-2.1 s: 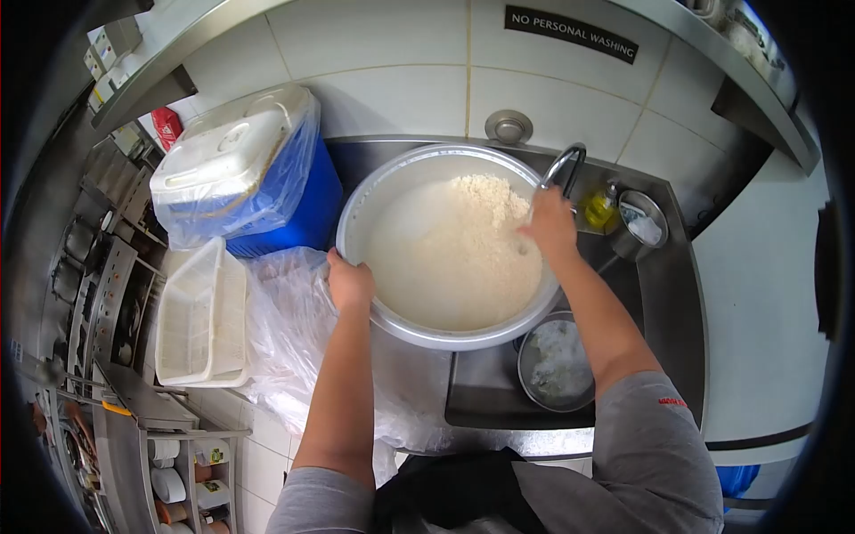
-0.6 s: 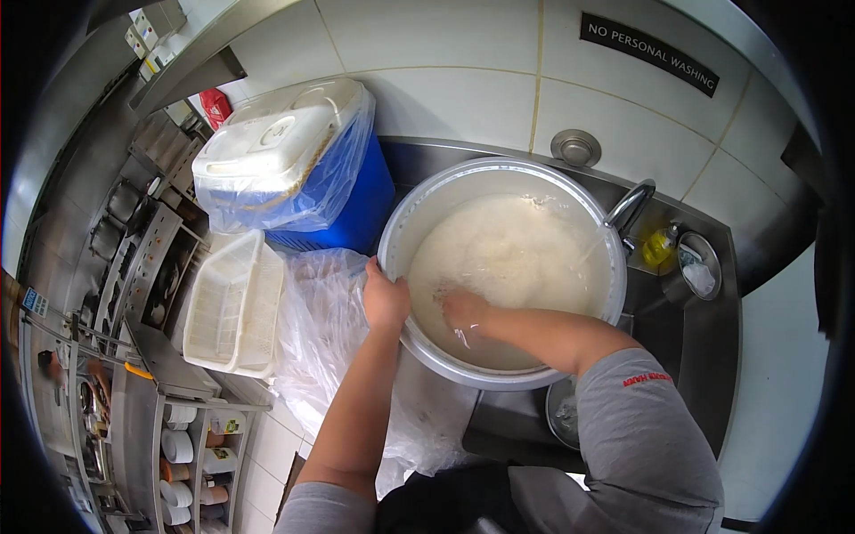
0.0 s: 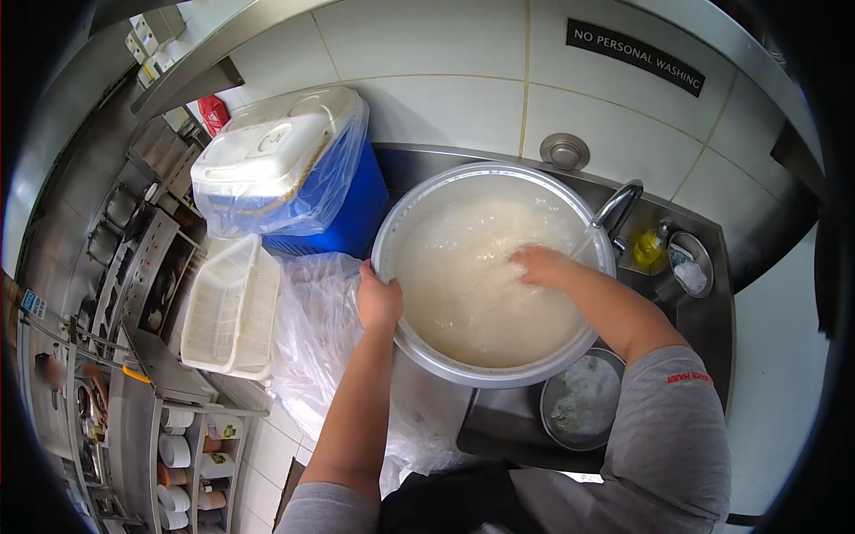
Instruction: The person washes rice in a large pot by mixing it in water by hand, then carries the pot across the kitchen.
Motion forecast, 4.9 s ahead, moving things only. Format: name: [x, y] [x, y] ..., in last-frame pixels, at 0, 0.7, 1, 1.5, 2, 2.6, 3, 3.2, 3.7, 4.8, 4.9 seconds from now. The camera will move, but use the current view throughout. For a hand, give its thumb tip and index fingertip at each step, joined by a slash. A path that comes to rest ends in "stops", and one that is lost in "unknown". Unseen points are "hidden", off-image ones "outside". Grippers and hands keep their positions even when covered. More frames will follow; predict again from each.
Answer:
right hand: [519, 281]/[508, 258] [529, 220]/[523, 213] [551, 243]/[548, 236] [523, 338]/[525, 332] [446, 261]/[481, 266] [660, 231]/[653, 227] [609, 244]/[610, 254] [617, 246]/[623, 257] [632, 244]/[628, 249] [453, 251]/[452, 238] [442, 258]/[441, 244]

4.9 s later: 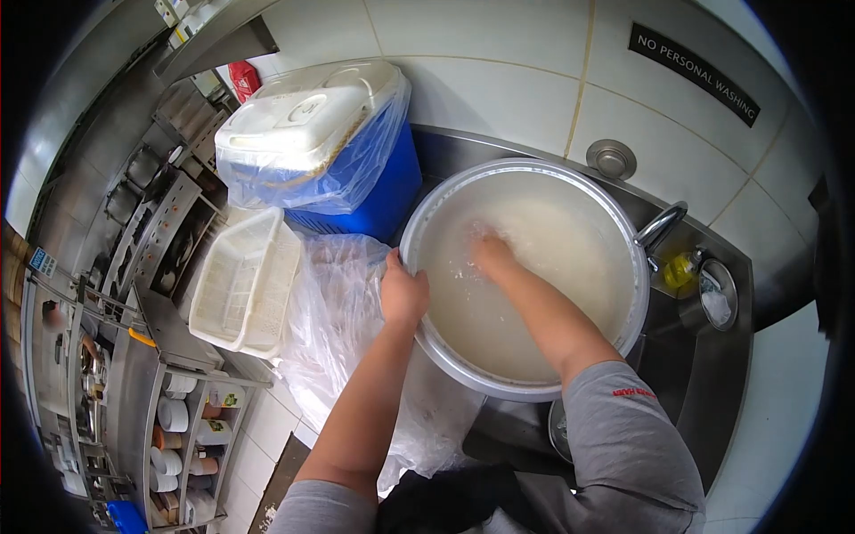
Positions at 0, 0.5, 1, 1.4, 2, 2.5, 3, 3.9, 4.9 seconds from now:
right hand: [473, 252]/[473, 238] [492, 349]/[480, 339] [518, 257]/[519, 232] [523, 301]/[515, 272] [519, 340]/[505, 322] [558, 292]/[553, 270] [561, 362]/[564, 356] [460, 268]/[463, 255] [530, 276]/[537, 267]

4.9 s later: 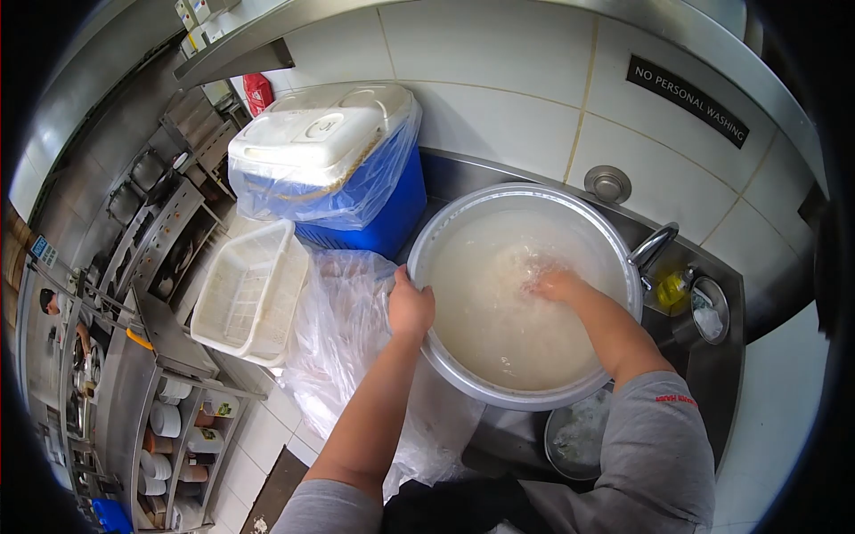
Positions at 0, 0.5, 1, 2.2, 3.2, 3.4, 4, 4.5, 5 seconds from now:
right hand: [529, 295]/[536, 286] [539, 332]/[536, 303] [518, 380]/[504, 359] [532, 384]/[532, 382] [507, 228]/[508, 227] [542, 252]/[545, 243] [537, 384]/[539, 380] [452, 272]/[448, 273] [540, 258]/[545, 249]

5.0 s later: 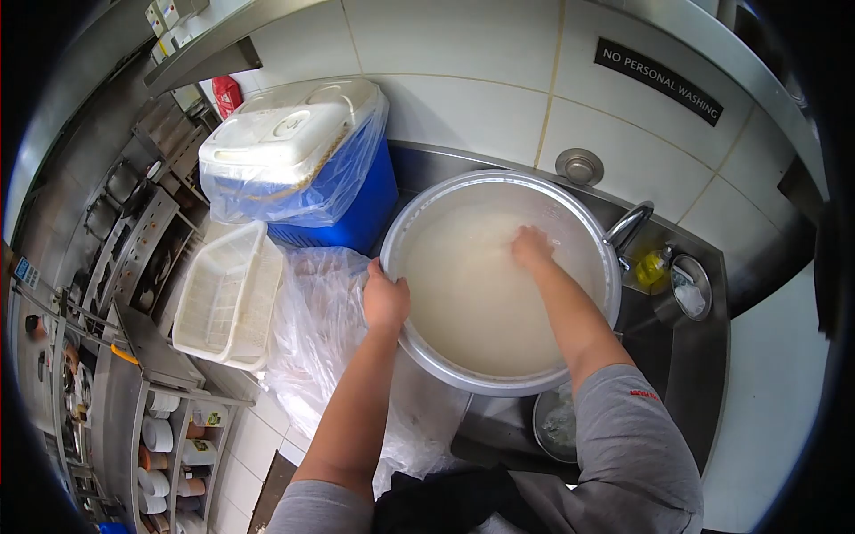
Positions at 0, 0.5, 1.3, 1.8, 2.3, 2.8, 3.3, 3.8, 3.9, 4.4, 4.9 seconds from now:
large metal rice pot: [501, 282] [492, 279] [497, 282] [497, 281] [497, 281] [497, 282] [496, 282] [494, 283] [494, 285] [492, 285] [479, 309]
left hand: [401, 279]/[378, 260] [392, 268]/[371, 247] [394, 275]/[370, 254] [443, 340]/[455, 312] [441, 307]/[439, 302] [443, 319]/[451, 307] [440, 322]/[443, 312] [441, 332]/[441, 327] [440, 332]/[440, 325] [439, 338]/[438, 331] [419, 380]/[423, 361]
right hand: [514, 243]/[519, 235] [450, 332]/[439, 313] [541, 309]/[537, 291] [493, 333]/[491, 336] [464, 305]/[462, 287] [540, 316]/[521, 296] [514, 374]/[518, 367] [465, 254]/[492, 268] [463, 246]/[493, 265] [465, 254]/[493, 273] [499, 436]/[515, 406]

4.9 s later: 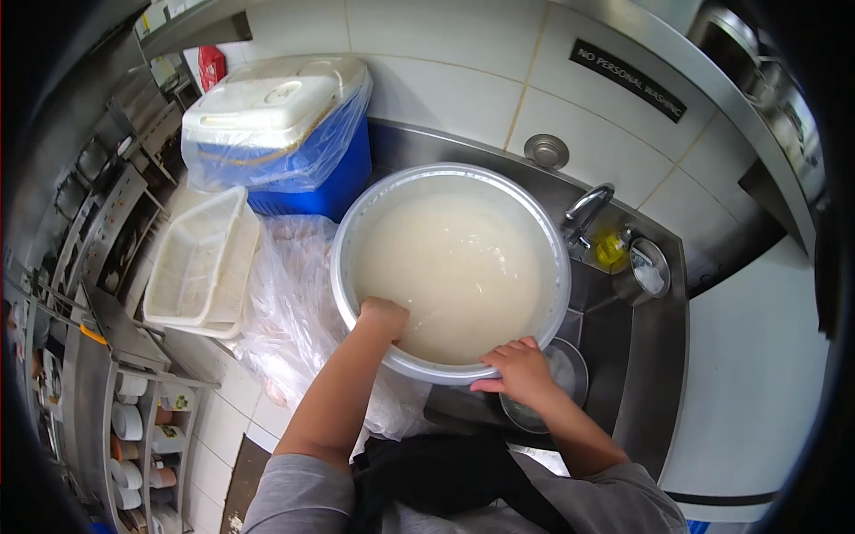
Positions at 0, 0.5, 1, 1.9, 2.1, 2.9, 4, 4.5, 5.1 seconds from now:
large metal rice pot: [450, 272] [445, 324] [429, 366] stops
left hand: [393, 341]/[396, 324] [370, 371]/[377, 355] [350, 400]/[357, 380] [391, 297]/[385, 286] [417, 297]/[418, 286] [403, 279]/[404, 274] [391, 342]/[397, 312] [383, 381]/[375, 341] [416, 463]/[420, 430]
right hand: [475, 389]/[488, 360] [428, 453]/[452, 434] [378, 486]/[405, 472] [509, 313]/[502, 309] [482, 296]/[470, 292] [496, 290]/[485, 288] [408, 423]/[398, 413] [447, 330]/[443, 303] [478, 431]/[471, 394]

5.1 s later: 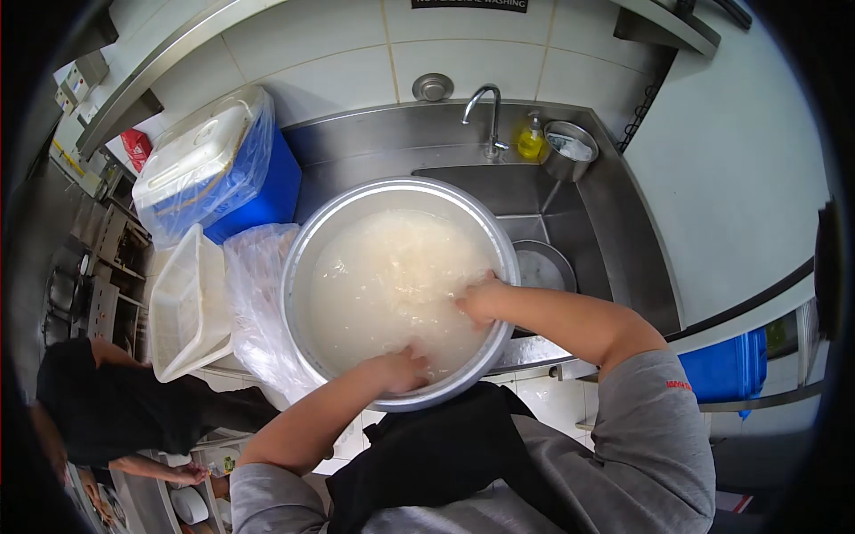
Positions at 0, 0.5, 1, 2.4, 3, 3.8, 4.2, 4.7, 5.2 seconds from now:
left hand: [426, 384]/[420, 356] [400, 382]/[400, 381] [329, 329]/[334, 317] [350, 245]/[345, 236] [431, 168]/[434, 162] [410, 185]/[420, 184] [445, 182]/[432, 177] [323, 303]/[318, 281] [290, 303]/[295, 286]
right hand: [471, 334]/[450, 305] [421, 380]/[434, 376] [349, 290]/[388, 292] [467, 224]/[458, 221] [450, 168]/[431, 160] [436, 187]/[419, 182] [460, 173]/[449, 169] [382, 247]/[406, 267] [349, 282]/[390, 288]

